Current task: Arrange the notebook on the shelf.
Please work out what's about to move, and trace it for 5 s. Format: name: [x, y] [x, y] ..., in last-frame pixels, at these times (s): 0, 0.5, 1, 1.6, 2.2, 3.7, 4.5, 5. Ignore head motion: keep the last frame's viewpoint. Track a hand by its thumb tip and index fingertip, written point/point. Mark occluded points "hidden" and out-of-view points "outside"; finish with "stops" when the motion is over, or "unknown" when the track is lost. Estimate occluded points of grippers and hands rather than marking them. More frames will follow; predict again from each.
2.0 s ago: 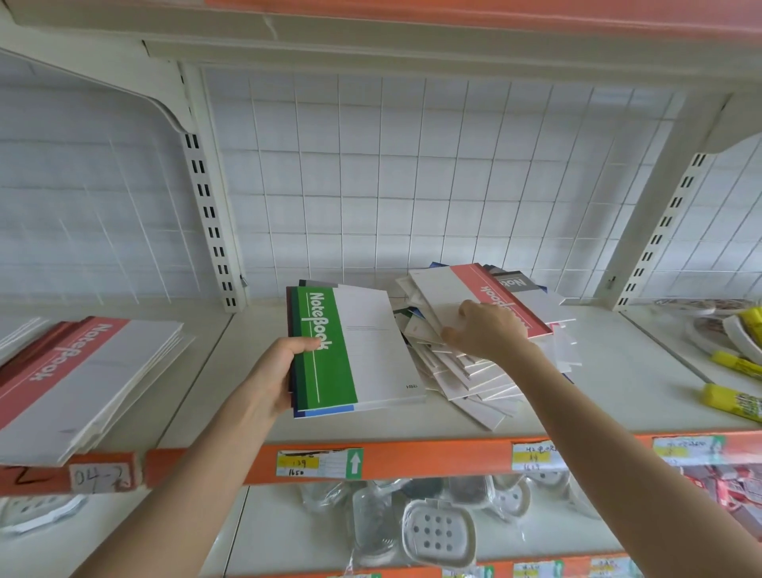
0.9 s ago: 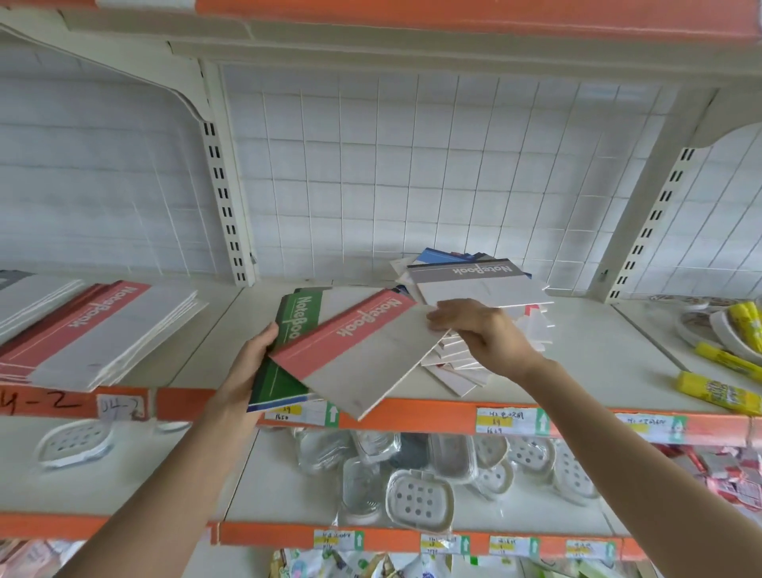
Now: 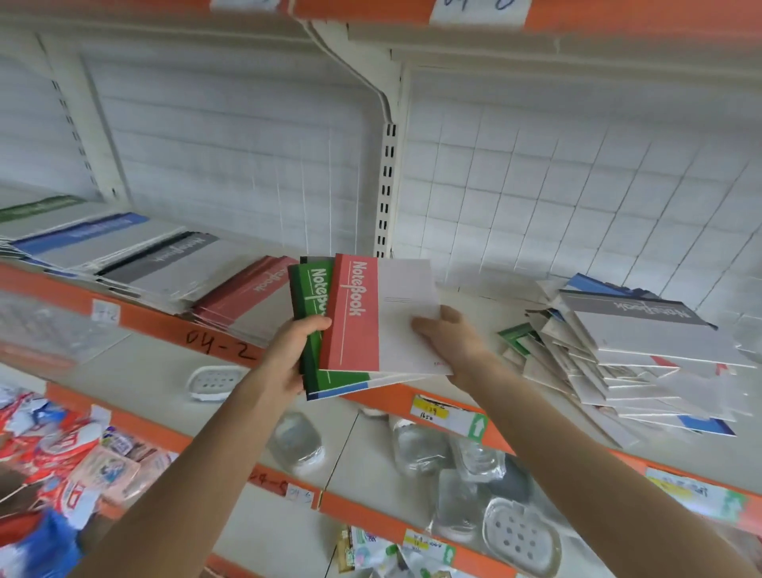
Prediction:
red and white notebook: [381, 315] [252, 289] [293, 298] stops
green and white notebook: [316, 304] [177, 326] [157, 299] [204, 259] [143, 221] [29, 216] stops
blue and white notebook: [345, 389] [177, 373] [123, 358] [177, 311] [126, 268] [123, 227] [103, 240] [87, 239]
gray and white notebook: hidden hidden hidden hidden hidden [175, 192] [211, 259] [184, 259]
red and white notebook: hidden hidden hidden hidden hidden hidden [125, 275] [103, 289]
left hand: [335, 318]/[341, 315] [171, 294]/[181, 296] [115, 294]/[126, 294] [171, 256]/[177, 248] [118, 216]/[116, 205] [93, 226]/[100, 218] [84, 239]/[71, 231] [105, 233]/[118, 245]
right hand: [414, 323]/[411, 313] [275, 304]/[271, 298] [300, 302]/[325, 298] [222, 254]/[230, 262] [168, 221]/[159, 217] [148, 222]/[137, 223] [198, 242]/[187, 244] [185, 244]/[179, 246]

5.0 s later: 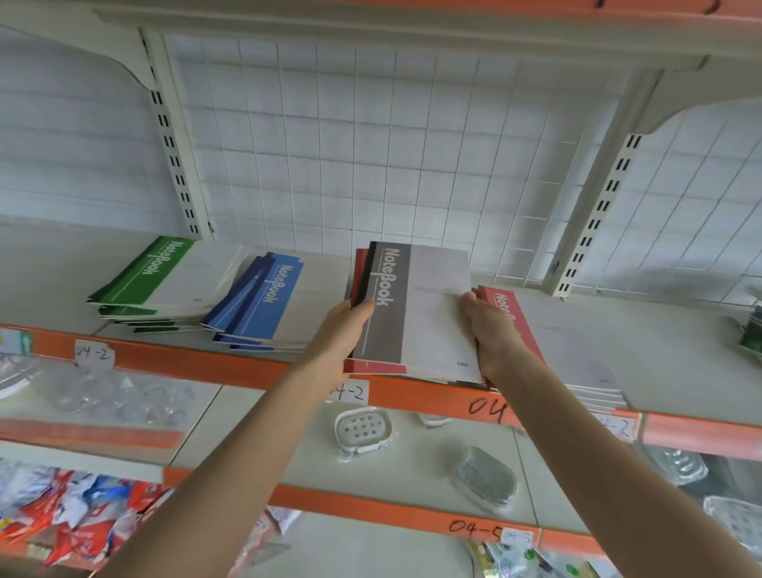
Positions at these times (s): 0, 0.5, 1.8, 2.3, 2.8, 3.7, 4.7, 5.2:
gray and white notebook: [417, 310] [399, 313] [406, 311] stops
red and white notebook: [375, 367] [361, 378] [452, 322] [550, 350] [529, 337] stops
left hand: [373, 297]/[387, 310] [341, 306]/[359, 306] [406, 296]/[413, 296] [486, 348]/[477, 315] [663, 371]/[631, 347] outside outside outside
right hand: [457, 297]/[449, 301] [436, 309]/[425, 316] [482, 345]/[475, 333] [576, 368]/[604, 362] [719, 394]/[735, 380] outside outside outside

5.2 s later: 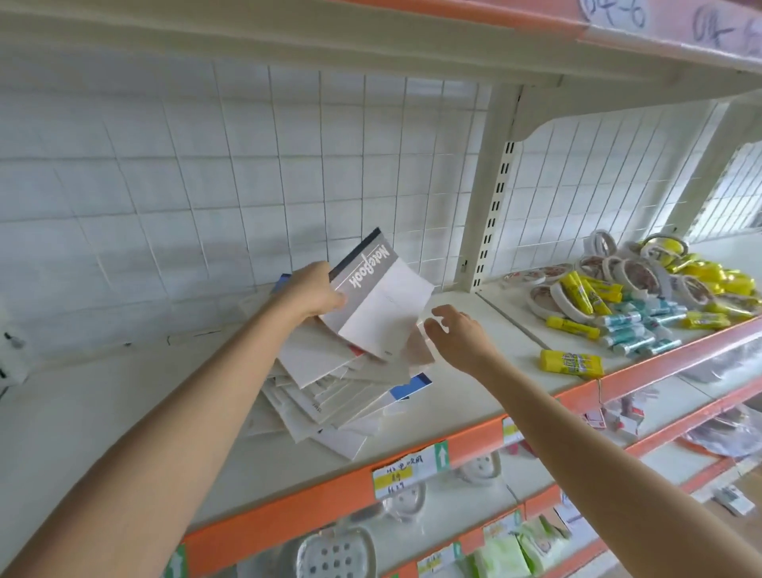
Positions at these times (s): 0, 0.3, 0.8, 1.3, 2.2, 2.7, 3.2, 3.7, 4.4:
gray and white notebook: [375, 294] [379, 263] [267, 355] [156, 372] [168, 391] [122, 352] [72, 311] [104, 327] hidden
blue and white notebook: [312, 346] [312, 346] [312, 346] [338, 317] [314, 321] [138, 421] [157, 383] [172, 390] [122, 468]
green and white notebook: hidden hidden hidden hidden [369, 312] [369, 312] [319, 321] [279, 316] [137, 394]
red and white notebook: hidden hidden hidden hidden hidden [329, 368] hidden hidden [310, 322]
left hand: [342, 300]/[335, 294] [337, 291]/[337, 286] [247, 382]/[243, 365] [127, 395]/[113, 368] [121, 384]/[136, 387] [97, 396]/[122, 423] [103, 380]/[108, 384] [111, 376]/[129, 393] [128, 388]/[142, 392]
right hand: [427, 319]/[433, 311] [432, 300]/[417, 310] [341, 367]/[330, 354] [297, 324]/[306, 303] [322, 315]/[315, 304] [220, 400]/[195, 414] [292, 334]/[314, 330] [322, 315]/[311, 310] [279, 355]/[300, 338]

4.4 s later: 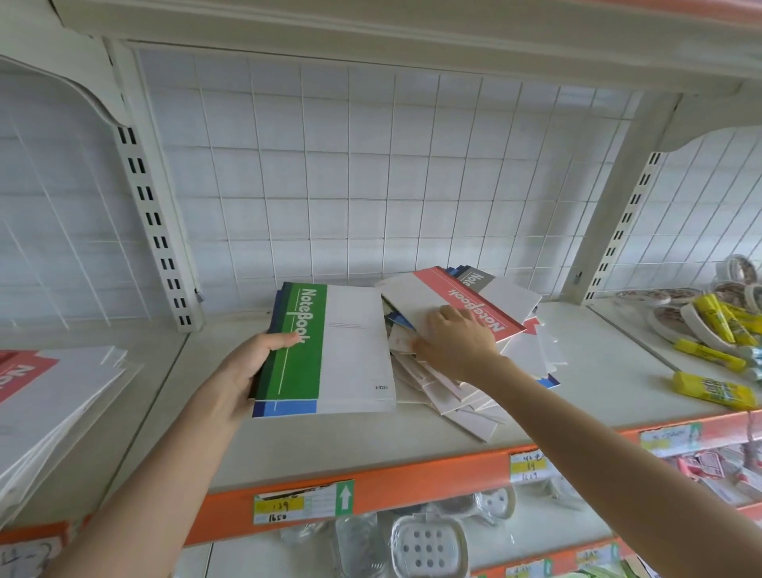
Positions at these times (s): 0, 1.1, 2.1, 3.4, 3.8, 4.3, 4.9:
blue and white notebook: [292, 408] [289, 383] [330, 440] outside outside outside outside
green and white notebook: [331, 343] [340, 359] [323, 431] hidden outside outside outside
red and white notebook: [450, 307] [358, 324] [363, 338] outside outside [55, 402] [45, 398]
left hand: [303, 342]/[310, 347] [307, 320]/[318, 325] [310, 335]/[326, 348] outside outside outside outside
right hand: [418, 334]/[432, 323] [454, 309]/[432, 314] [396, 356]/[396, 350] outside outside [52, 414]/[82, 403] outside

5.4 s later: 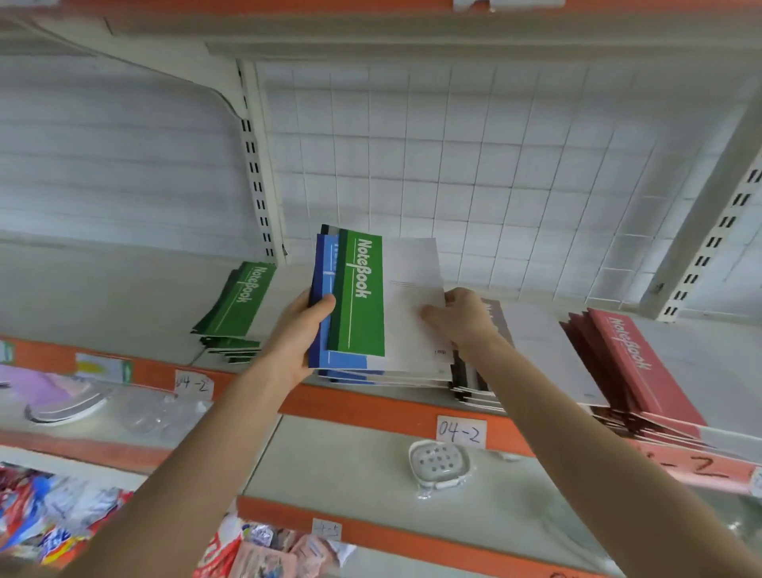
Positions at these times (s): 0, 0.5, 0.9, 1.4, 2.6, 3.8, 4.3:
gray and white notebook: hidden hidden [119, 231] hidden [320, 272] [523, 349] [525, 344]
blue and white notebook: [327, 298] [194, 301] [159, 299] [227, 283] [388, 333] stops
green and white notebook: [393, 298] [315, 294] [315, 302] [264, 297] stops
left hand: [333, 295]/[338, 285] [168, 302]/[168, 289] [120, 302]/[121, 287] [187, 290]/[188, 267] [291, 285]/[294, 263] [548, 378]/[531, 344] [584, 381]/[562, 340]
right hand: [423, 306]/[428, 303] [322, 298]/[330, 295] [317, 301]/[323, 306] [252, 288]/[261, 306] [416, 324]/[432, 325] [627, 384]/[625, 368] [672, 385]/[667, 358]

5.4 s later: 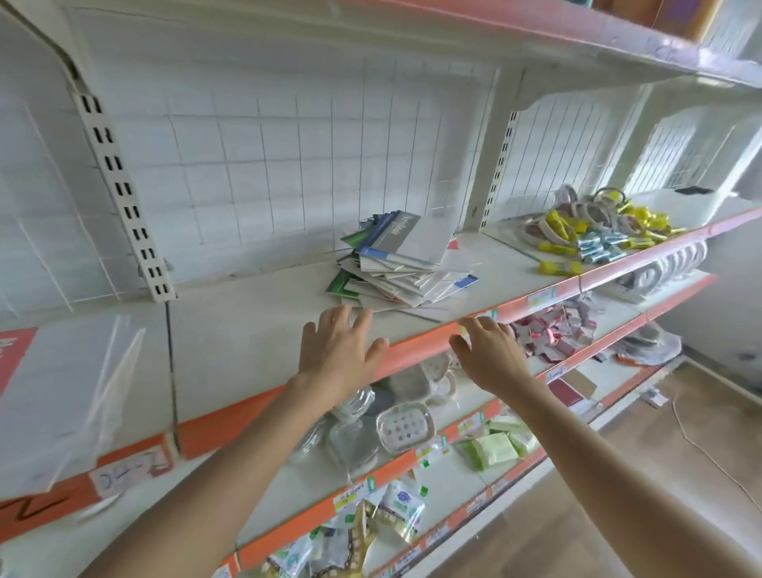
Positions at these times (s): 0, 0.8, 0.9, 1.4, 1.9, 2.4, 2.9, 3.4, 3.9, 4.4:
gray and white notebook: [413, 236] [416, 232] [417, 229] [375, 230] [353, 257] [357, 277] hidden hidden hidden hidden
blue and white notebook: [375, 244] [375, 244] [375, 244] [375, 244] [413, 237] [417, 225] [355, 280] [323, 276] [333, 279] [295, 326]
green and white notebook: hidden hidden hidden hidden hidden [390, 247] [390, 247] [407, 235] [371, 238] [333, 276]
left hand: [382, 333]/[367, 305] [368, 240]/[355, 234] [365, 231]/[355, 230] [341, 218]/[365, 236] [333, 265]/[338, 260] [333, 283]/[335, 282] [341, 280]/[341, 282] [309, 277]/[308, 276] [304, 264]/[317, 273] [311, 283]/[318, 282]
right hand: [453, 334]/[461, 322] [410, 253]/[413, 256] [419, 246]/[417, 249] [412, 259]/[401, 253] [410, 274]/[410, 257] [437, 243]/[431, 246] [407, 289]/[395, 295] [375, 262]/[386, 257] [397, 255]/[388, 255] [384, 260]/[375, 252]

